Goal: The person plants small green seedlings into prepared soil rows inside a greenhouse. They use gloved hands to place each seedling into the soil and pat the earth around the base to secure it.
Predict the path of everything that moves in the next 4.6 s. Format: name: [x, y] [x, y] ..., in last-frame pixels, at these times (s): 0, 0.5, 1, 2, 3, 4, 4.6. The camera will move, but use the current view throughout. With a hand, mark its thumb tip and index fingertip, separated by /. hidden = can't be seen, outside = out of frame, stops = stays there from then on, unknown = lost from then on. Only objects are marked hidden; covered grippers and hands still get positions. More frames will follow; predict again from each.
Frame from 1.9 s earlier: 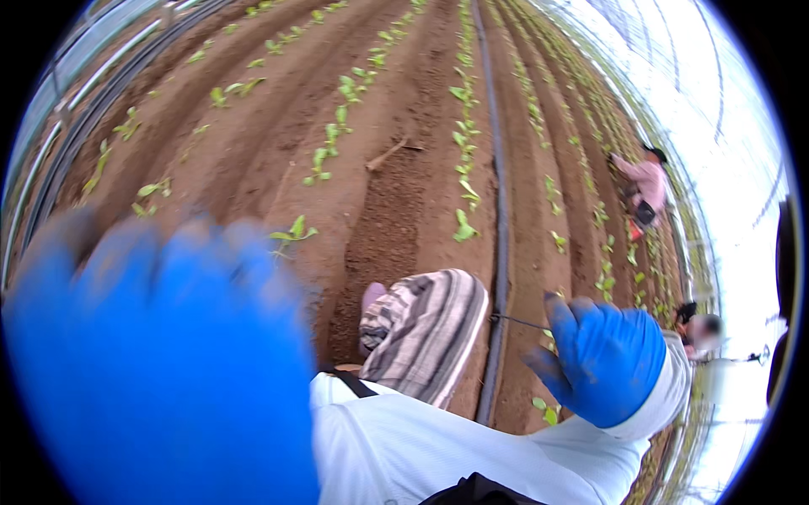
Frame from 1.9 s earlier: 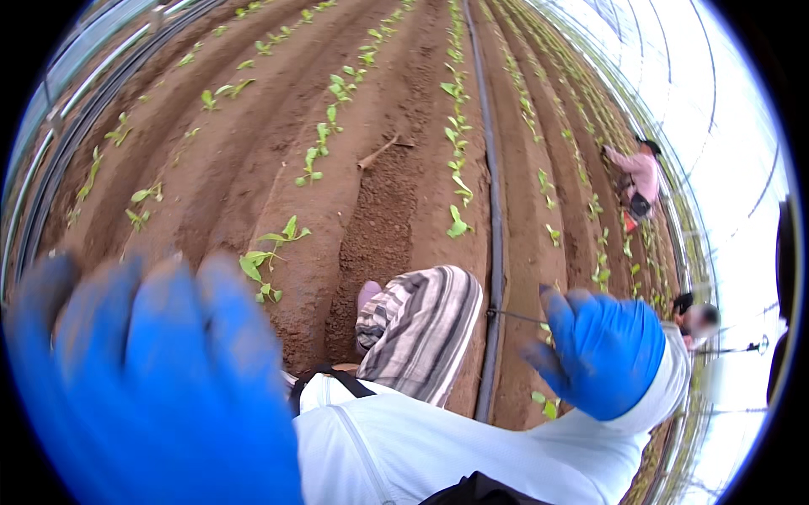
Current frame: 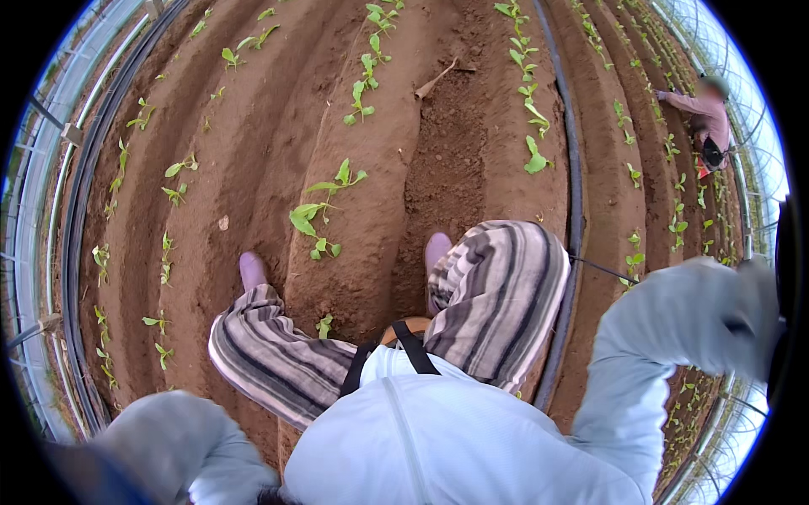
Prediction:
small green seedling: [324, 249] [324, 249] [324, 249] [324, 249] [324, 249] [323, 257] [331, 272]
right hand: [763, 193]/[751, 141] [446, 225]/[451, 217] [414, 186]/[433, 170] [443, 213]/[440, 207] [327, 274]/[343, 258] [348, 266]/[357, 256] [306, 247]/[302, 244]

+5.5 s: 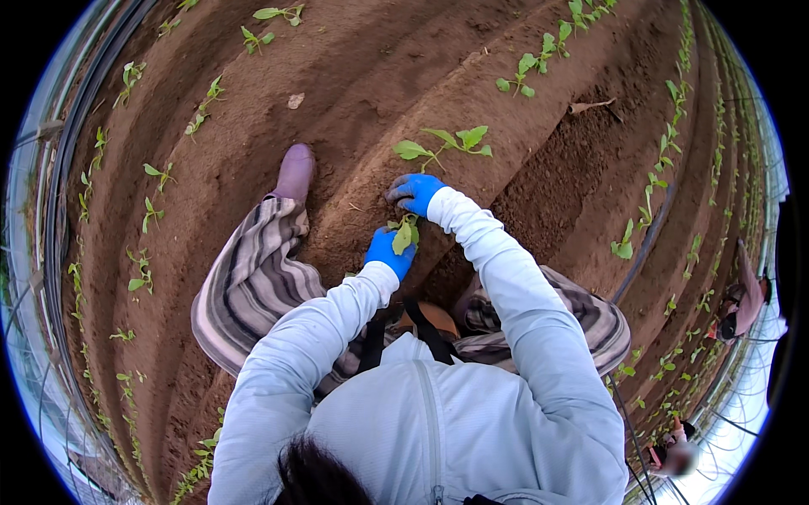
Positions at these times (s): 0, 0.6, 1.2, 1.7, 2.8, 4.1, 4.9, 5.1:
left hand: [412, 247]/[405, 234] [388, 243]/[370, 192] [396, 237]/[395, 193] [393, 227]/[397, 197] [381, 227]/[399, 172] [402, 218]/[417, 165] [419, 178]/[422, 133] [426, 167]/[431, 126]
right hand: [401, 206]/[387, 199] [433, 221]/[407, 191] [422, 230]/[412, 193] [413, 230]/[407, 201] [521, 260]/[507, 265] [505, 194]/[521, 178] [500, 153]/[500, 137] [476, 140]/[472, 117]

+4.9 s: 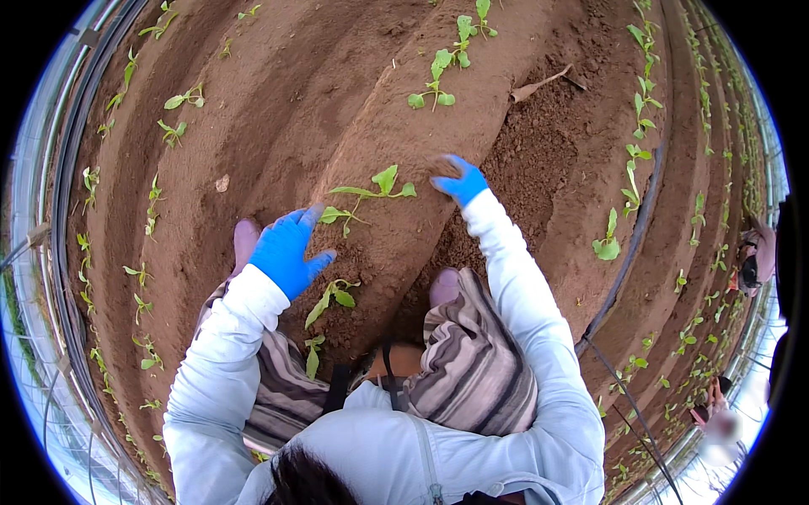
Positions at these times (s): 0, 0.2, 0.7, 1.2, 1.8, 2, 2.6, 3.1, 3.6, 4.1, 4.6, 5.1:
green seedling with one long broad leaf: [378, 188] [378, 188] [383, 188] [389, 170] [398, 162] [398, 161] [392, 162] [386, 159] stops
left hand: [328, 255]/[319, 205] [335, 237]/[331, 191] [357, 204]/[353, 184] [362, 176]/[362, 165] [373, 161]/[375, 148] [374, 160]/[374, 148] [364, 166]/[366, 155] [354, 196]/[349, 140] [369, 202]/[376, 143] [350, 182]/[368, 144] [373, 201]/[382, 169] [376, 195]/[381, 167]
right hand: [432, 180]/[431, 160] [403, 173]/[394, 147] [412, 147]/[412, 133] [434, 207]/[421, 207] [402, 208]/[418, 188] [385, 228]/[381, 187] [401, 217]/[399, 194] [405, 208]/[432, 169] [398, 212]/[418, 167] [404, 210]/[419, 169] [395, 208]/[414, 170] [400, 198]/[412, 172]

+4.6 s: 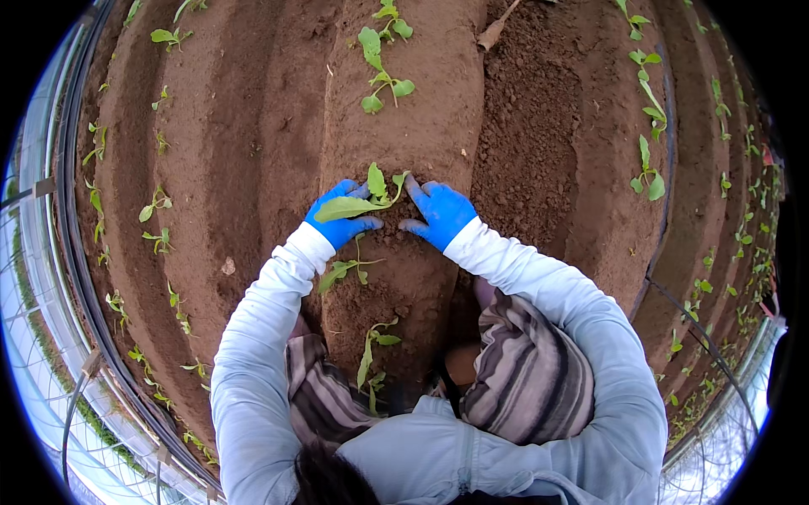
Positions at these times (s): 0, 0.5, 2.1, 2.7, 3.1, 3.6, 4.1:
thin-stemmed green seedling: [348, 269] [348, 269] [348, 269] [348, 269] [348, 269] [348, 273] [371, 286]
left hand: [379, 228]/[375, 188] [380, 219]/[373, 185] [337, 335]/[317, 308] [326, 295]/[310, 267] [314, 264]/[358, 294] [350, 273]/[373, 287] [405, 312]/[404, 309]
right hand: [406, 226]/[410, 176] [406, 214]/[408, 179] [496, 212]/[495, 198] [398, 265]/[389, 244] [408, 265]/[408, 244] [354, 271]/[356, 245] [336, 269]/[330, 249]

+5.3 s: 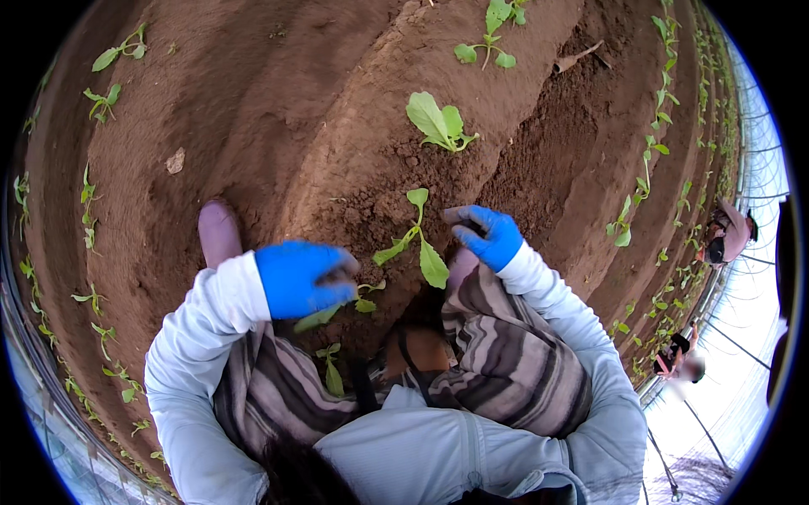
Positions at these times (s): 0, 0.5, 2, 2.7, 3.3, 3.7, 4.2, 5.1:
round-leaved green seedling: [487, 49] [487, 49] [487, 49] [487, 49] [487, 49] [487, 49] [493, 45] [479, 73]
left hand: [352, 294]/[357, 259] [395, 227]/[419, 188] [250, 253]/[254, 188] [357, 314]/[373, 277] [392, 307]/[419, 268] [439, 22]/[432, 10] [480, 31]/[456, 49] [453, 79]/[443, 87]
right hand: [456, 231]/[449, 217] [415, 237]/[424, 210] [500, 205]/[501, 193] [538, 85]/[556, 85] [504, 142]/[503, 129] [484, 113]/[486, 81] [473, 98]/[469, 65] [471, 52]/[466, 21]

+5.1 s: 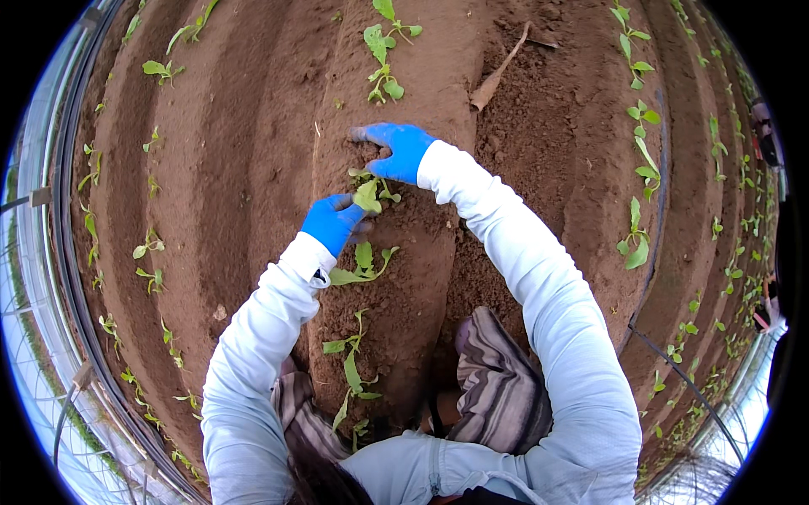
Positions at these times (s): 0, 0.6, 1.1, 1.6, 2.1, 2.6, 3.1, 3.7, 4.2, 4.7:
left hand: [365, 200]/[369, 203] [362, 200]/[365, 199] [355, 194]/[366, 196] [343, 207]/[328, 150] [359, 192]/[366, 145] [261, 236]/[258, 202] [290, 365]/[293, 341] [271, 376]/[272, 357] [626, 462]/[644, 431] [542, 455]/[542, 438]
right hand: [368, 165]/[354, 131] [373, 155]/[370, 132] [400, 187]/[395, 143] [421, 200]/[398, 143] [391, 193]/[376, 147] [499, 129]/[514, 108] [461, 286]/[462, 262] [523, 302]/[524, 280] [625, 433]/[632, 423] [577, 424]/[581, 413]

